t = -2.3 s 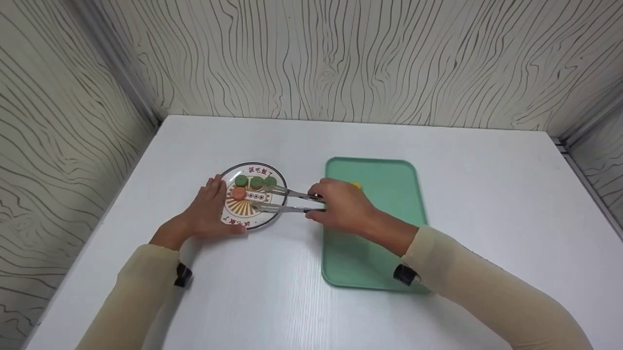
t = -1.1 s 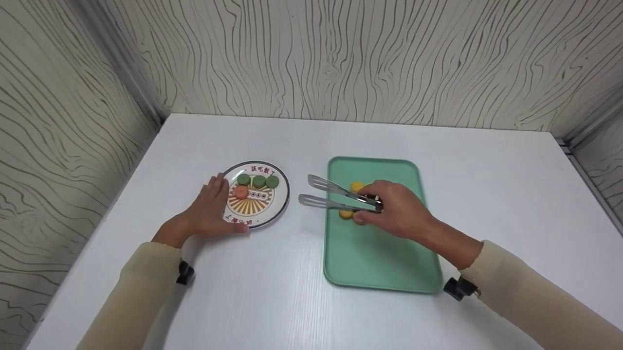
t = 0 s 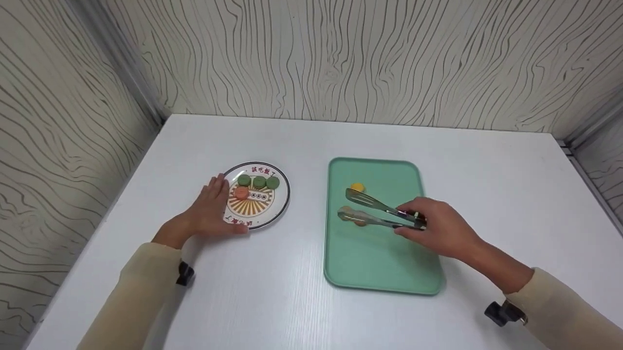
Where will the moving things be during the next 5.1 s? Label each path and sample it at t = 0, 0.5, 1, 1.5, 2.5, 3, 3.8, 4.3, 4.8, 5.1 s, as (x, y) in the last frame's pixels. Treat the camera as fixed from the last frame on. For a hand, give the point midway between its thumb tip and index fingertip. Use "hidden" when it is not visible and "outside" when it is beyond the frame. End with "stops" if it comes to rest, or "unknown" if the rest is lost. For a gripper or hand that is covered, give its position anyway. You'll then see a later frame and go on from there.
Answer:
metal tongs: (382, 213) (390, 220) (391, 222) (389, 222) stops
right hand: (403, 232) (411, 237) (413, 240) (410, 240) stops

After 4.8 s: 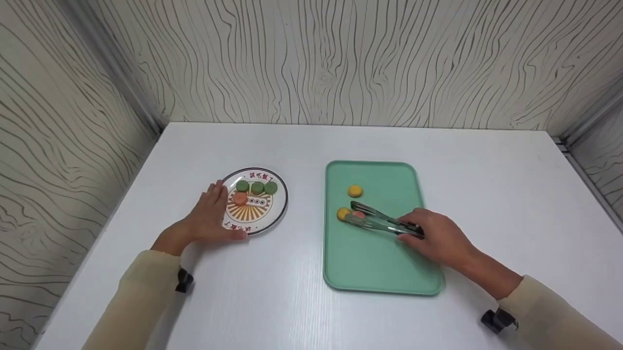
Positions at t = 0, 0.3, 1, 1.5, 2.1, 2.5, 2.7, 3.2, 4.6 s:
metal tongs: (384, 222) (384, 222) (384, 221) (384, 222) (385, 221) (387, 220) (387, 218) (379, 209) (321, 202)
pink macaron: (357, 216) (358, 216) (357, 215) (358, 215) (358, 214) (359, 212) (360, 210) (353, 201) (297, 197)
right hand: (404, 240) (404, 240) (405, 239) (405, 241) (406, 241) (407, 239) (407, 237) (400, 229) (343, 222)

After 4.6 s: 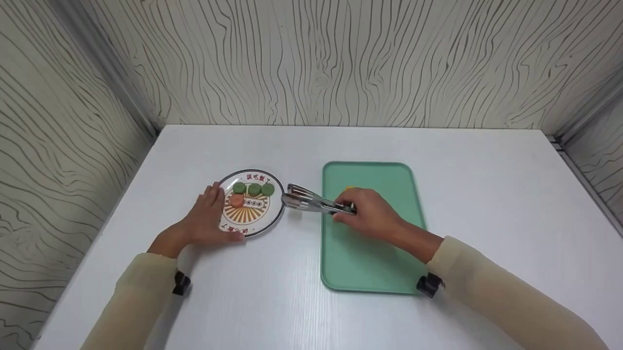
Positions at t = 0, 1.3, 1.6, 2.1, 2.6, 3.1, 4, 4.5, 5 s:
metal tongs: (318, 203) (280, 199) (276, 199) (269, 200) (269, 200) (268, 201) (271, 202) (279, 199) (290, 202)
pink macaron: (294, 198) (258, 195) (254, 198) stops
right hand: (341, 223) (305, 217) (299, 216) (294, 217) (293, 216) (292, 215) (297, 217) (305, 214) (317, 218)

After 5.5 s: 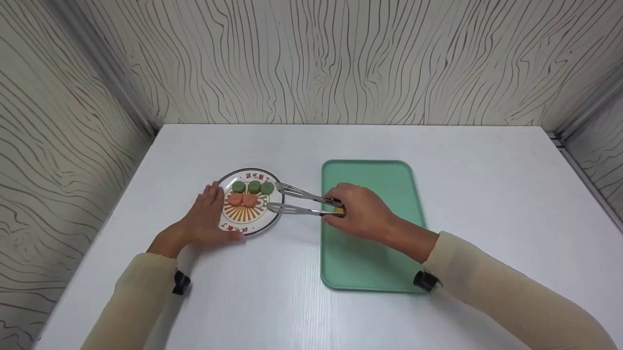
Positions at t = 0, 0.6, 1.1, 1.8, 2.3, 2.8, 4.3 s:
metal tongs: (307, 203) (336, 203) (355, 206) (371, 207) (369, 214) stops
right hand: (331, 220) (358, 220) (376, 222) (392, 224) (390, 231) stops

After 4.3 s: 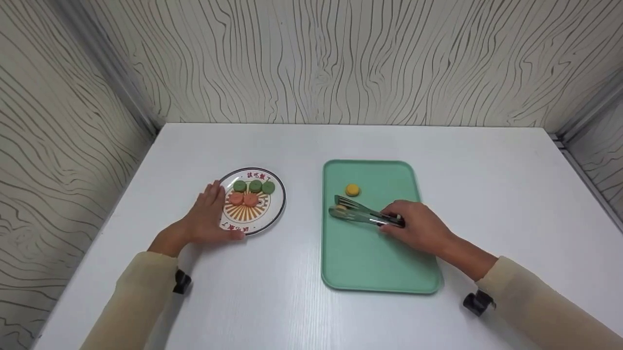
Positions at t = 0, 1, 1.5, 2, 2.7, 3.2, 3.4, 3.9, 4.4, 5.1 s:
metal tongs: (367, 214) (358, 203) (339, 198) (318, 196) (296, 196) (289, 196) stops
yellow macaron: (341, 209) (333, 198) (315, 194) (295, 194) (273, 194) (268, 197) stops
right hand: (386, 232) (380, 222) (361, 217) (341, 215) (320, 214) (312, 214) (312, 214) (309, 216) (310, 215) (314, 214)

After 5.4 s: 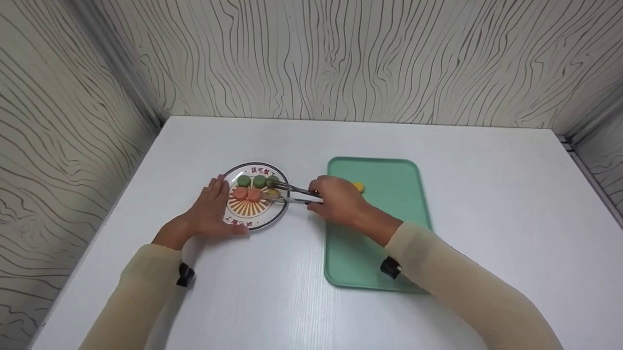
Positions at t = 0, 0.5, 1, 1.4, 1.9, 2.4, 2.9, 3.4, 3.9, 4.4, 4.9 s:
metal tongs: (294, 194) (297, 191) (303, 190) (319, 189) (340, 191) (364, 192) (381, 194) (386, 192) (379, 192) stops
right hand: (318, 210) (320, 206) (329, 206) (344, 206) (363, 209) (386, 211) (404, 213) (406, 210) (398, 210) stops

